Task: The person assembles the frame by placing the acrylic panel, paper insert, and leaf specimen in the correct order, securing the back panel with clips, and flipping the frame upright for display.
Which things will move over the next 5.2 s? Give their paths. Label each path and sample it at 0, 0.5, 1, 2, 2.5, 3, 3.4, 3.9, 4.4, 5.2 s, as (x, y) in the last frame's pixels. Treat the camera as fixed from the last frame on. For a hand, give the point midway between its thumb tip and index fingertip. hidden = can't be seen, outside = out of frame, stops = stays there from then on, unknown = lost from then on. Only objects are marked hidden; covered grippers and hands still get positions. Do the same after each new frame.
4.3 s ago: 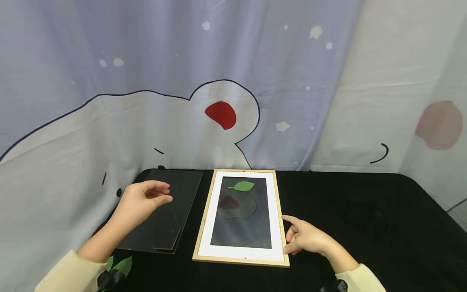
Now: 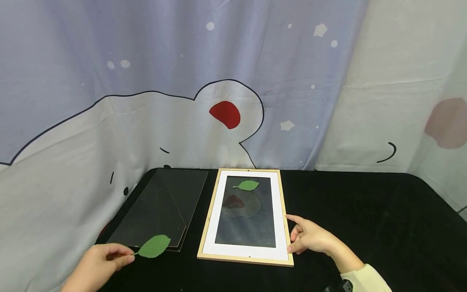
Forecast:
green leaf: (154, 247) (185, 230) (209, 220) (240, 204) (246, 202) (248, 198) stops
left hand: (134, 254) (165, 236) (190, 224) (223, 204) (229, 201) (232, 198) (232, 198) (231, 198) (230, 197) (210, 197)

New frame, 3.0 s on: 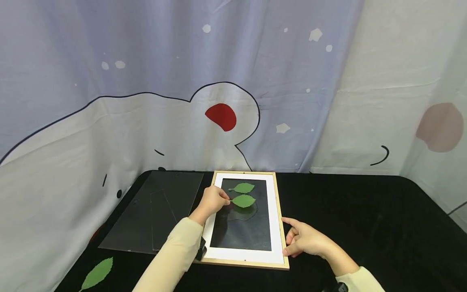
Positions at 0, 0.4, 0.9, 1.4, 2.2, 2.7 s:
left hand: (228, 201) (227, 200) (227, 201) (226, 199) (205, 200) (167, 216)

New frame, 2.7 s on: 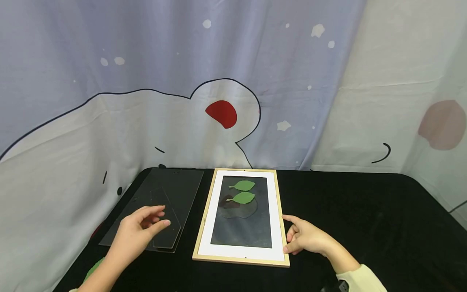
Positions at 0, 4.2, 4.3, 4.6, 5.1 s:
green leaf: (94, 268) hidden (114, 246) (130, 239) (166, 228)

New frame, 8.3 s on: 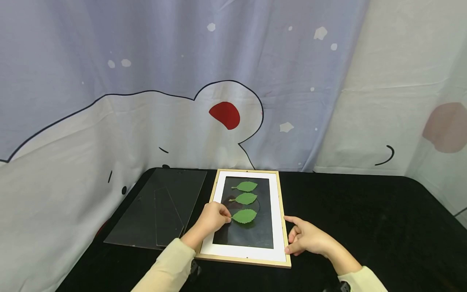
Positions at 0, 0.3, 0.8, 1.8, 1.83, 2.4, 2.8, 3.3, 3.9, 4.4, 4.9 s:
left hand: (228, 218) (227, 218) (227, 219) (221, 213) (220, 213) (194, 208) (174, 211) (149, 206) (124, 210) (114, 218) (118, 225)

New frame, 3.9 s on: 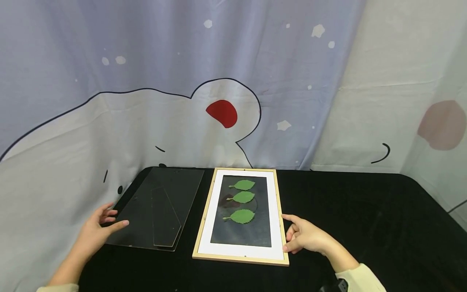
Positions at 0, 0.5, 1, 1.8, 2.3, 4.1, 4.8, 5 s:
black frame back panel with stand: (157, 207) (157, 207) (157, 207) (157, 207) (158, 207) hidden (154, 200) (155, 195)
left hand: (120, 210) (110, 218) (114, 226) (117, 231) (118, 232) unknown

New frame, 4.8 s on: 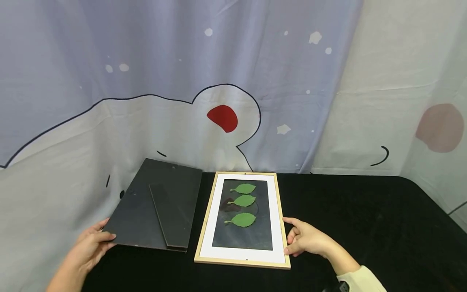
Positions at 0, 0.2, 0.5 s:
black frame back panel with stand: (157, 204) (158, 198) (171, 197)
left hand: (114, 225) (117, 225) (126, 225)

